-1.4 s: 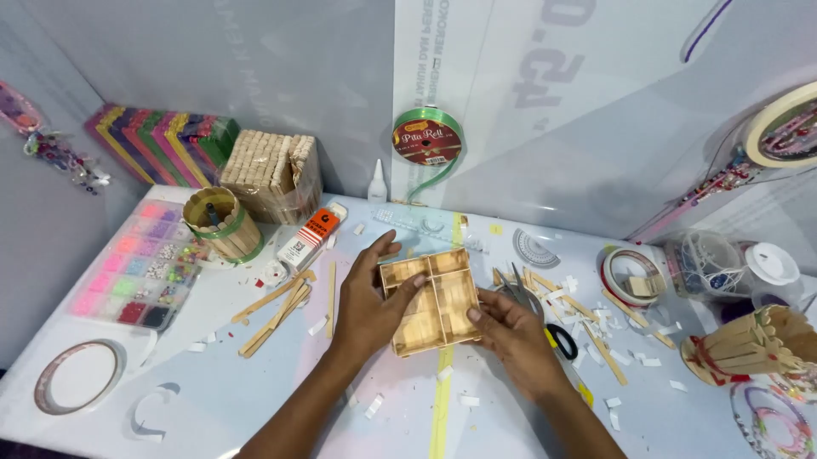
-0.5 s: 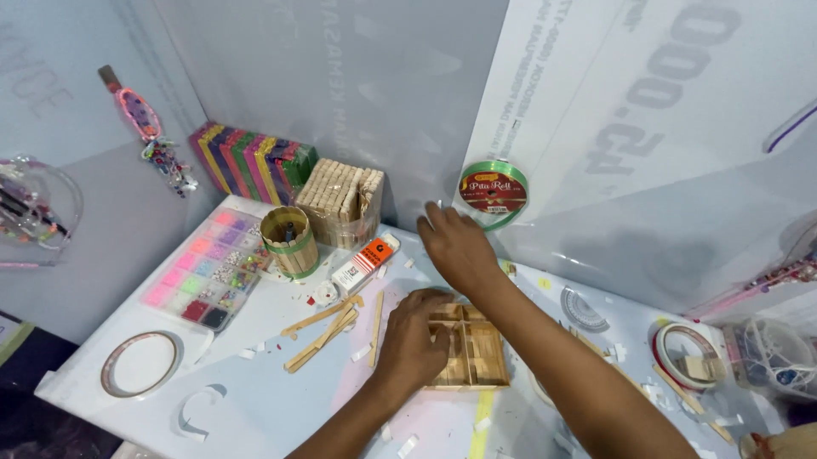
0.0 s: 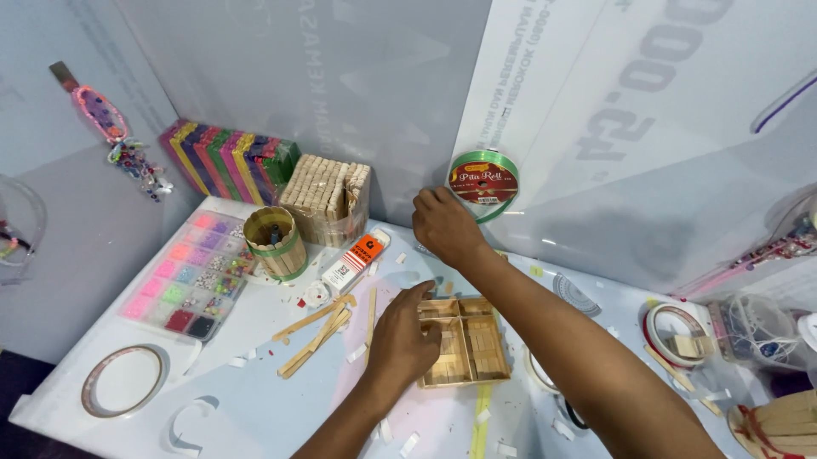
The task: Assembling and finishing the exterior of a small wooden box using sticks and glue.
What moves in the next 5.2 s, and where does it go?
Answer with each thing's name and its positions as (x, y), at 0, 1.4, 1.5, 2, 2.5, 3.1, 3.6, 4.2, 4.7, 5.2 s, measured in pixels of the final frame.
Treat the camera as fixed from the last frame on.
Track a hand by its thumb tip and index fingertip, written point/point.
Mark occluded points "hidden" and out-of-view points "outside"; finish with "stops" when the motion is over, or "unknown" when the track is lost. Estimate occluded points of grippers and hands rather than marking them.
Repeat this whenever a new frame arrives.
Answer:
wooden stick box with compartments: (465, 340) (463, 335) (464, 336) (464, 330) (458, 347) (462, 323) (452, 336) (462, 332) (464, 333) (462, 348)
small white glue bottle: (417, 227) (485, 291) stops
clear plastic protractor: (576, 295) (576, 295) (576, 295) (576, 295) (576, 295) (576, 295) (576, 295) (572, 290) (533, 291) (439, 306)
left hand: (431, 327)/(433, 281) (427, 322)/(423, 276) (425, 321)/(420, 276) (433, 304)/(421, 273) (417, 295)/(423, 281) (413, 297)/(413, 284) (426, 305)/(425, 292) (432, 299)/(425, 280) (422, 293)/(423, 279) (416, 284)/(421, 280)
right hand: (429, 215)/(429, 221) (499, 281)/(489, 265) (508, 288)/(496, 278) (573, 311)/(569, 310) (404, 293)/(405, 285) (286, 239)/(277, 225) (341, 232)/(335, 197) (570, 309)/(584, 294) (551, 287)/(545, 272) (437, 319)/(440, 311)

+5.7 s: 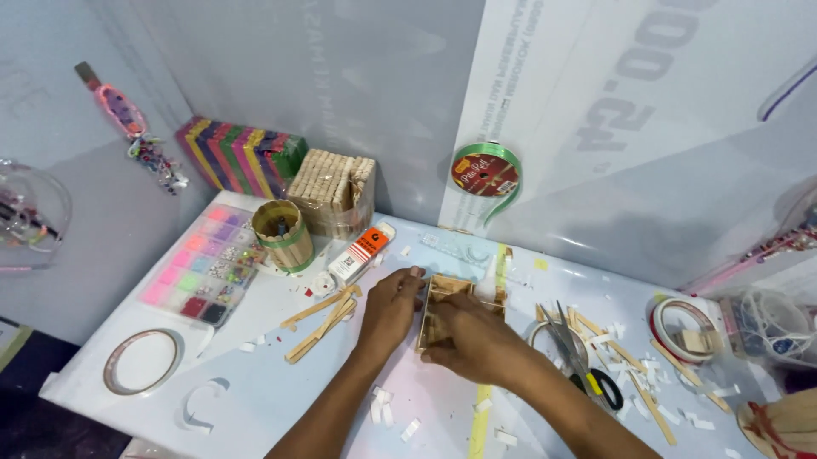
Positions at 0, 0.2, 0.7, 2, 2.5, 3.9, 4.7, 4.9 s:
left hand: (416, 269)/(427, 272) (413, 267)/(425, 271) (427, 279)/(428, 276) (435, 347)/(425, 267) (436, 346)/(428, 269) (443, 328)/(431, 274) (443, 322)/(428, 276) (433, 325)/(423, 277)
right hand: (427, 359)/(428, 318) (428, 358)/(425, 320) (455, 341)/(426, 341) (460, 341)/(441, 348) (460, 278)/(444, 276) (453, 247)/(443, 246) (447, 256)/(441, 249) (464, 237)/(455, 233)

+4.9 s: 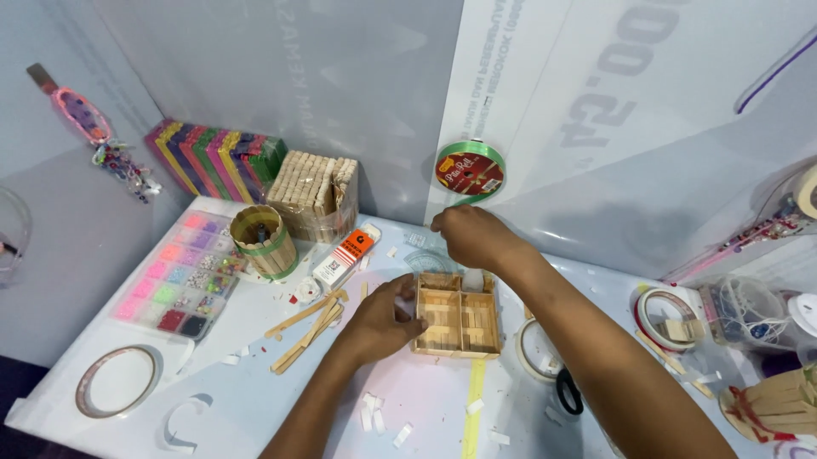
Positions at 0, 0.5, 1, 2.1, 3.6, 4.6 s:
wooden stick box with compartments: (456, 315) (445, 327) (446, 327) (444, 327) (448, 325) (436, 340)
clear plastic ruler: (419, 240) (417, 244) (436, 247) (392, 234) (459, 240) (267, 187)
left hand: (422, 328)/(410, 279) (406, 332)/(409, 280) (413, 327)/(415, 301) (408, 324)/(427, 299) (420, 308)/(404, 277) (423, 319)/(413, 291)
right hand: (450, 236)/(441, 232) (408, 238)/(436, 251) (411, 218)/(410, 224) (386, 218)/(391, 216) (509, 263)/(509, 257) (286, 193)/(285, 182)

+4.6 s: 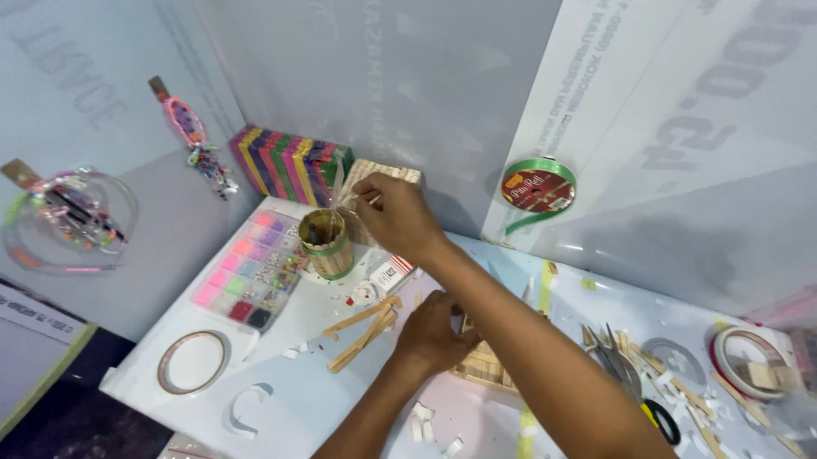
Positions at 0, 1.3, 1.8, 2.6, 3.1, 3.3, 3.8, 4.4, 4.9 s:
wooden stick box with compartments: (492, 358) (504, 349) (504, 349) (501, 350) (500, 351) (500, 351) (501, 351) (512, 324) (543, 325)
small white glue bottle: hidden (446, 230) (428, 224) (421, 219) (421, 219) (422, 219) stops
left hand: (480, 335)/(469, 306) (485, 324)/(474, 291) (483, 324)/(474, 291) (483, 326)/(472, 295) (481, 327)/(473, 294) (482, 327)/(472, 294) (478, 322)/(467, 291) (469, 302)/(468, 289) (495, 310)/(490, 313)
right hand: (357, 201)/(356, 191) (454, 224)/(452, 224) (440, 206)/(432, 208) (429, 201)/(426, 203) (426, 193)/(425, 196) (429, 196)/(429, 197) (436, 218)/(437, 200) (563, 290)/(587, 262) (559, 370)/(562, 334)

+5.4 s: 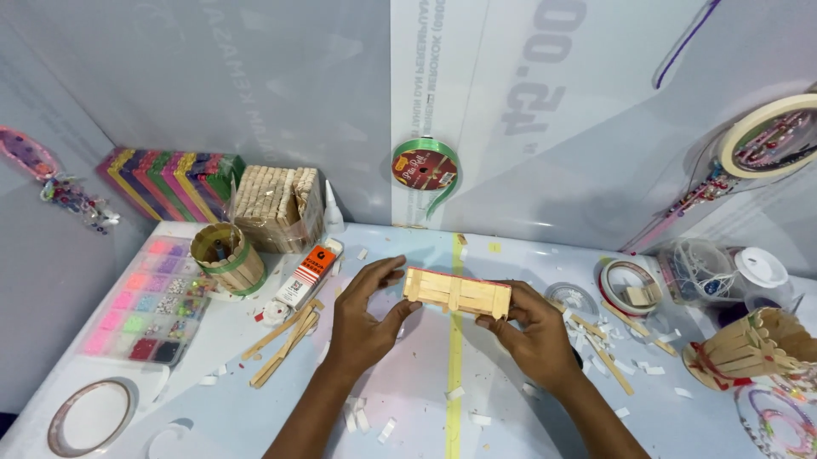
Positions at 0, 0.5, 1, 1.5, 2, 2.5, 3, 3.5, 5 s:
wooden stick box with compartments: (457, 295) (456, 296) (462, 313) (462, 315) (457, 314) (455, 310) (445, 306) (436, 303) (423, 281)
left hand: (417, 301)/(402, 256) (390, 284)/(402, 260) (431, 324)/(427, 321) (431, 329)/(424, 331) (386, 277)/(393, 264) (406, 297)/(407, 288) (415, 302)/(413, 298) (400, 292)/(401, 290) (443, 323)/(436, 330)
right hand: (482, 320)/(479, 289) (496, 301)/(495, 292) (496, 294)/(501, 312) (495, 296)/(496, 308) (495, 299)/(494, 301) (494, 301)/(495, 287) (465, 330)/(492, 305) (450, 343)/(476, 305) (441, 351)/(466, 314)

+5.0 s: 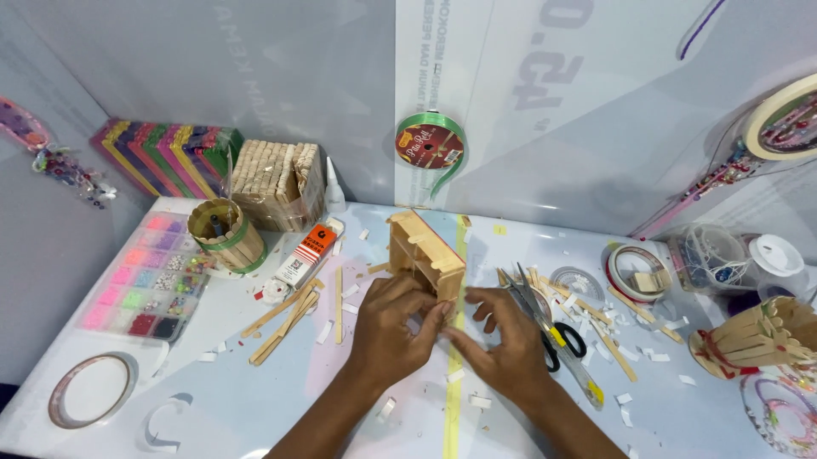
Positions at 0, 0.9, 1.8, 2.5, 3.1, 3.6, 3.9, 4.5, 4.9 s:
wooden stick box with compartments: (425, 261) (471, 280) (470, 289) (463, 289) (452, 294) (451, 316) (453, 340) (454, 337) (443, 333)
left hand: (445, 304)/(438, 312) (425, 308)/(448, 315) (442, 361)/(397, 222) (438, 311)/(396, 228) (446, 302)/(448, 308) (444, 296)/(433, 252) (445, 312)/(432, 277) (457, 318)/(439, 268) (450, 311)/(433, 262)
right hand: (443, 333)/(469, 296) (470, 341)/(523, 236) (517, 363)/(525, 239) (494, 313)/(504, 250) (474, 317)/(488, 259) (472, 316)/(473, 273) (476, 313)/(463, 288) (502, 311)/(480, 287) (483, 304)/(453, 293)

